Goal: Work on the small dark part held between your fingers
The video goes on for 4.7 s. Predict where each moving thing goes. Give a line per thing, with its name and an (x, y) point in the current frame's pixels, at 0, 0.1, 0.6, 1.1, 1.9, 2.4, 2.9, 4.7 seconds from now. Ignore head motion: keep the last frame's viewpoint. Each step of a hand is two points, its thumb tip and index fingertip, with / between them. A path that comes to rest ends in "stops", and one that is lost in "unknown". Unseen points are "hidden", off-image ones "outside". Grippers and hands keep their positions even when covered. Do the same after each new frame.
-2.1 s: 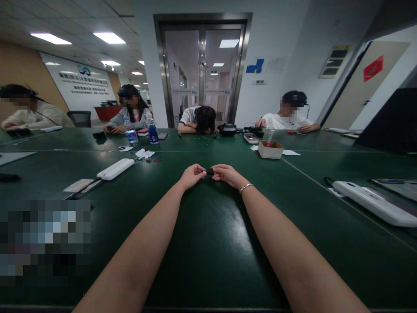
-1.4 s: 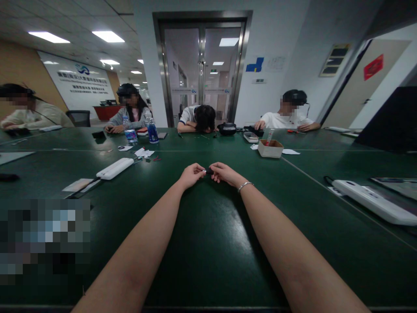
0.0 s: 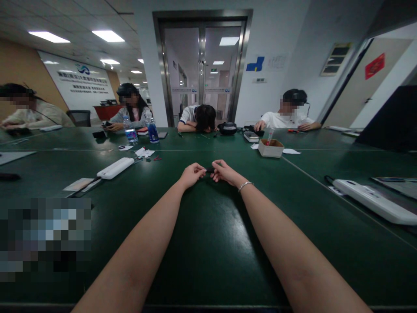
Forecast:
small black part with metal tip: (210, 170) (210, 171) (210, 170) (209, 171) (209, 171) (207, 171) (208, 170) (236, 191)
left hand: (206, 171)/(204, 171) (205, 171)/(204, 171) (207, 171)/(204, 171) (206, 171)/(204, 171) (206, 169)/(204, 172) (202, 163)/(203, 174) (205, 169)/(205, 169) (171, 194)/(172, 176)
right hand: (212, 165)/(213, 164) (212, 168)/(214, 163) (212, 172)/(214, 163) (211, 170)/(214, 164) (212, 170)/(211, 167) (212, 173)/(209, 169) (212, 174)/(209, 169) (234, 191)/(237, 185)

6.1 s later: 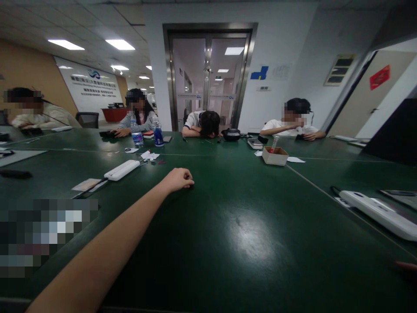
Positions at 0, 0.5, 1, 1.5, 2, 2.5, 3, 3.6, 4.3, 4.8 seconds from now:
small black part with metal tip: (190, 182) (204, 173) stops
left hand: (193, 183)/(192, 182) (209, 175)/(207, 173) (211, 177)/(210, 174) (204, 167)/(204, 167) (204, 169)/(203, 166) (204, 170)/(203, 168) (203, 170)/(203, 170) (203, 168)/(203, 171) (202, 167)/(202, 173) (202, 166)/(202, 176)

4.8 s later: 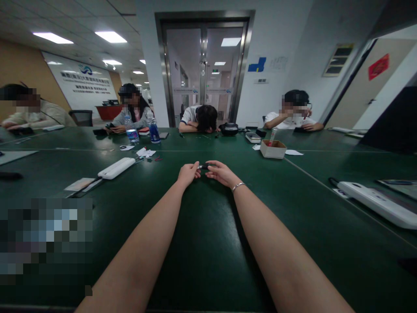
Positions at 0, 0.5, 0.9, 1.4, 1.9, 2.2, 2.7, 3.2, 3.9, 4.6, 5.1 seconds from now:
left hand: (199, 161)/(200, 172) (198, 162)/(198, 174) (200, 163)/(199, 171) (201, 164)/(200, 164) stops

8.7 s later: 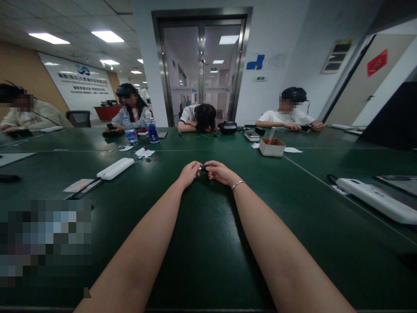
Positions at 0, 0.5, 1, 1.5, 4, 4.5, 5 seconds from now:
small black part with metal tip: (407, 260) (407, 260) (407, 260) (407, 260) (216, 171) (212, 167) (215, 164)
small black part with metal tip: (203, 168) (203, 168) (203, 168) (203, 167) hidden hidden (58, 263)
right hand: (205, 170)/(206, 165) (205, 170)/(206, 165) (205, 169)/(206, 165) (204, 170)/(206, 165) (212, 176)/(214, 174) (208, 173)/(209, 169) (209, 168)/(210, 165)

